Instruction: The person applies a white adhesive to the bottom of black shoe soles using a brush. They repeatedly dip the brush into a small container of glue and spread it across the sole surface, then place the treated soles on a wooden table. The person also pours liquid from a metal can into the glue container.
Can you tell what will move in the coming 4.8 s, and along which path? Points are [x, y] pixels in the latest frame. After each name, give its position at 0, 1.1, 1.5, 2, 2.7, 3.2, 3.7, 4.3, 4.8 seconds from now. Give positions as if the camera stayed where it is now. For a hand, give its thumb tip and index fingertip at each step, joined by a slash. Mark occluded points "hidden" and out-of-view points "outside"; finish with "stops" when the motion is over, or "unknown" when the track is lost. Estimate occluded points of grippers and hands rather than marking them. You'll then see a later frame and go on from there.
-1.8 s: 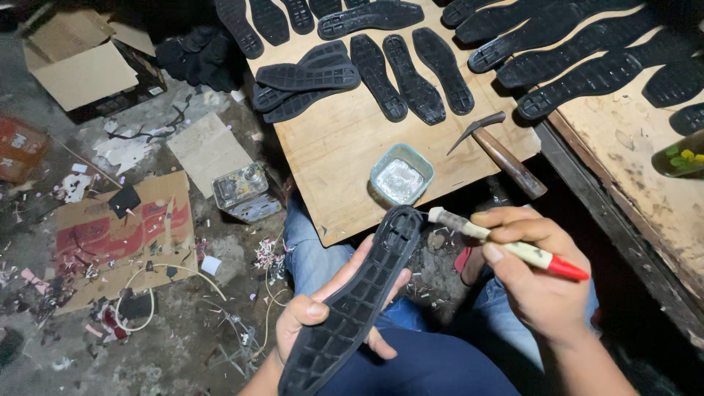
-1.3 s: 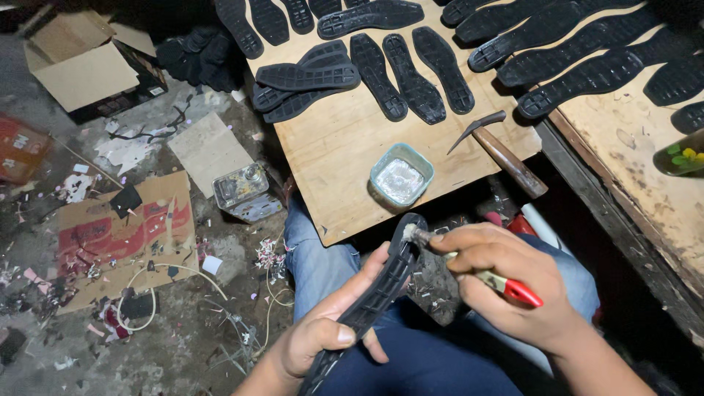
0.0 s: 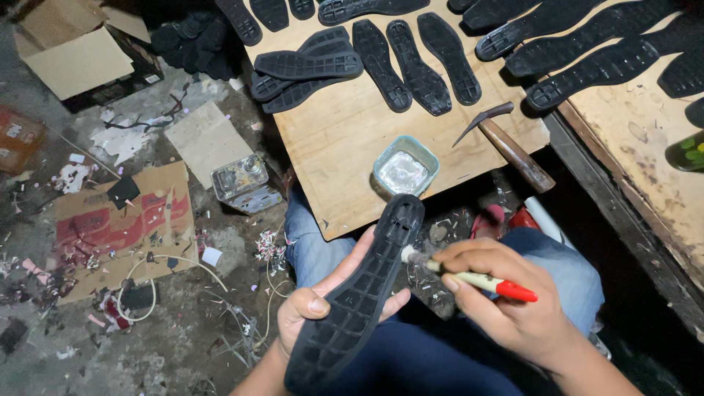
black rubber shoe sole: [360, 295] [363, 251] [362, 233] [366, 221] [359, 188] [385, 191] [377, 195] [331, 205] [347, 175]
cream brush with red tip: [470, 276] [444, 310] [483, 276] [462, 284] [421, 333] [430, 301] [418, 326] [428, 162] [403, 147]
left hand: [314, 312]/[382, 230] [322, 262]/[374, 192] [317, 236]/[367, 187] [331, 235]/[370, 162] [323, 196]/[353, 136] [346, 194]/[383, 143] [343, 194]/[376, 146] [308, 205]/[317, 166] [329, 173]/[330, 143]
right hand: [452, 285]/[452, 266] [429, 315]/[424, 297] [450, 284]/[453, 254] [436, 282]/[441, 266] [400, 335]/[397, 316] [416, 310]/[406, 290] [401, 327]/[394, 312] [420, 172]/[419, 159] [391, 152]/[396, 146]

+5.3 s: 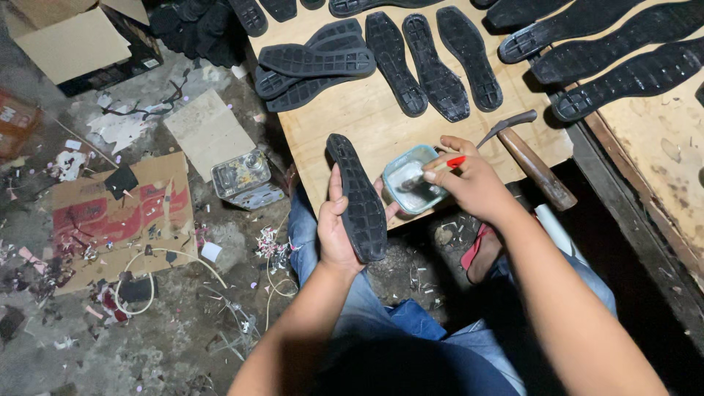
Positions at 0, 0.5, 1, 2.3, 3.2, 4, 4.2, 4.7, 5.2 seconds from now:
black rubber shoe sole: [360, 199] [349, 234] [377, 260] [384, 289] [352, 186] [355, 177] stops
cream brush with red tip: [438, 169] [481, 220] [436, 330] [437, 366] [508, 229] [436, 184] [438, 198] [503, 185] [418, 250]
small light-blue glue container: [415, 179] [415, 179] [415, 179] [415, 179] [415, 179] [430, 193] [435, 193] [430, 178] [426, 187]
left hand: [342, 202]/[339, 163] [274, 234]/[341, 187] [301, 280]/[352, 201] [296, 262]/[396, 236] [346, 187]/[324, 166] [416, 225]/[414, 170] [417, 225]/[421, 171] [419, 210]/[401, 146] [330, 229]/[314, 214]
right hand: [428, 176]/[428, 168] [470, 225]/[468, 211] [403, 334]/[406, 322] [412, 357]/[398, 347] [497, 234]/[492, 216] [441, 197]/[437, 183] [445, 209]/[438, 198] [520, 191]/[528, 172] [408, 246]/[397, 235]

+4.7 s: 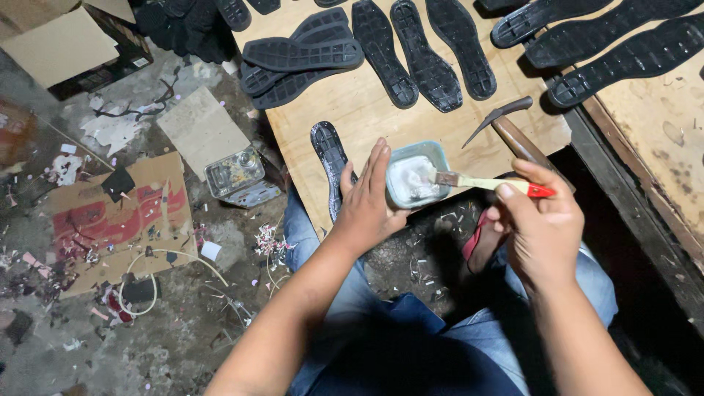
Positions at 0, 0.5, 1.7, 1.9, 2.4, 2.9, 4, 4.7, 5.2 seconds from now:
black rubber shoe sole: [334, 171] [334, 171] [274, 234] [304, 298] [383, 345] [390, 350] [332, 257] [373, 309] [345, 336]
cream brush with red tip: [489, 184] [407, 250] [451, 266] [496, 281] [469, 367] [476, 358] outside [460, 288] [458, 311]
left hand: [405, 210]/[381, 145] [316, 232]/[300, 216] [191, 239]/[280, 192] [210, 272]/[322, 222] [297, 342]/[381, 251] [305, 312]/[401, 262] [251, 227]/[319, 193] [316, 276]/[382, 234] [286, 302]/[378, 259]
right hand: [507, 189]/[515, 169] [397, 246]/[386, 235] [500, 234]/[446, 229] [521, 284]/[491, 254] [437, 367]/[441, 342] [442, 354]/[448, 335] outside [430, 300]/[429, 287] [436, 307]/[437, 293]

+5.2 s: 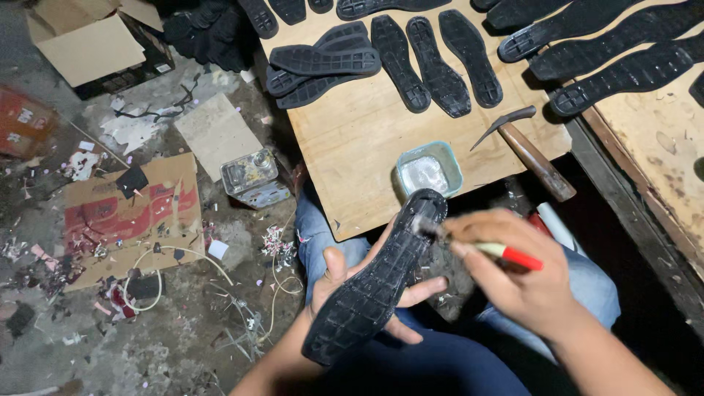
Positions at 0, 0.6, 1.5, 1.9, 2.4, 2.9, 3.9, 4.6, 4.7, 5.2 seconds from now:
black rubber shoe sole: [375, 280] [378, 288] [376, 272] [382, 253] [385, 208] [380, 183] [358, 214] [357, 190] [354, 181] [366, 159]
cream brush with red tip: [480, 244] [517, 210] [484, 249] [472, 242] [460, 275] [425, 311] [440, 166] [457, 186] [460, 191] [457, 185]
left hand: [326, 246]/[403, 220] [326, 260]/[400, 230] [322, 235]/[404, 216] [324, 216]/[401, 203] [315, 190]/[399, 180] [312, 171]/[389, 154] [315, 198]/[352, 171] [325, 181]/[348, 154] [323, 170]/[346, 146] [341, 145]/[359, 126]
right hand: [461, 243]/[462, 230] [490, 212]/[498, 200] [469, 258]/[470, 241] [458, 254]/[458, 240] [446, 283]/[445, 266] [413, 324]/[405, 310] [434, 176]/[435, 160] [456, 192]/[453, 182] [457, 198]/[454, 189] [451, 191]/[453, 177]

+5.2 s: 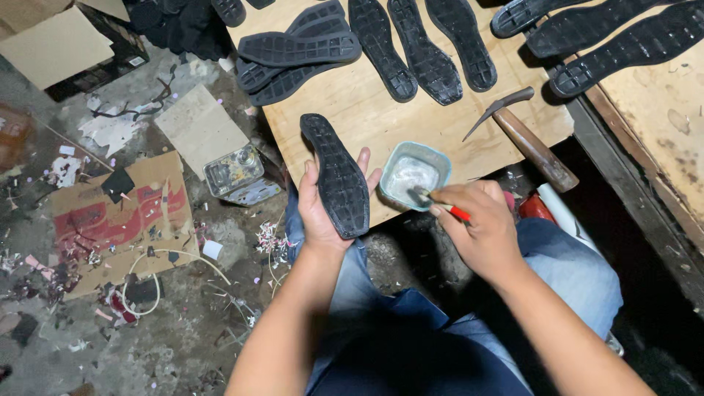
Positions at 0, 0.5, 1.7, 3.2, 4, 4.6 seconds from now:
black rubber shoe sole: [339, 177] [340, 168] [324, 208] [345, 282] outside [365, 355]
cream brush with red tip: [442, 205] [416, 166] [440, 177] [475, 306] outside outside
small light-blue glue container: [415, 177] [410, 171] [401, 181] [393, 194] stops
left hand: [307, 165]/[328, 138] [309, 156]/[330, 133] [295, 201]/[304, 163] [263, 280]/[350, 213] outside/[368, 295] [268, 358]/[371, 279]
right hand: [436, 212]/[437, 195] [411, 178]/[409, 163] [442, 175]/[442, 170] [476, 316]/[490, 299] outside outside

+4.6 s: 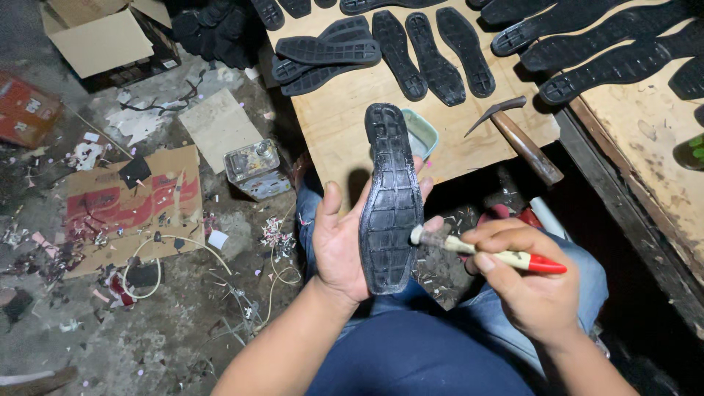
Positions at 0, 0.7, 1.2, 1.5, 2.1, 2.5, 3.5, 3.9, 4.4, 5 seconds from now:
black rubber shoe sole: [392, 201] [376, 178] [371, 170] [373, 173] [374, 167] [384, 175] [407, 208] [411, 221] [380, 213] [359, 158]
cream brush with red tip: [488, 252] [469, 304] [472, 295] [465, 280] [476, 296] [468, 293] [512, 286] [518, 268] [556, 224] [577, 240]
left hand: [326, 185]/[398, 155] [314, 166]/[381, 128] [310, 164]/[380, 123] [312, 160]/[383, 124] [316, 158]/[389, 123] [315, 157]/[404, 130] [331, 180]/[424, 157] [339, 190]/[429, 174] [330, 179]/[390, 164] [326, 131]/[352, 122]
right hand: [485, 265]/[488, 251] [454, 313]/[457, 294] [460, 308]/[463, 287] [455, 293]/[458, 275] [454, 304]/[458, 289] [454, 306]/[458, 285] [508, 296]/[510, 278] [513, 278]/[514, 259] [564, 222]/[556, 215] [609, 225]/[581, 225]

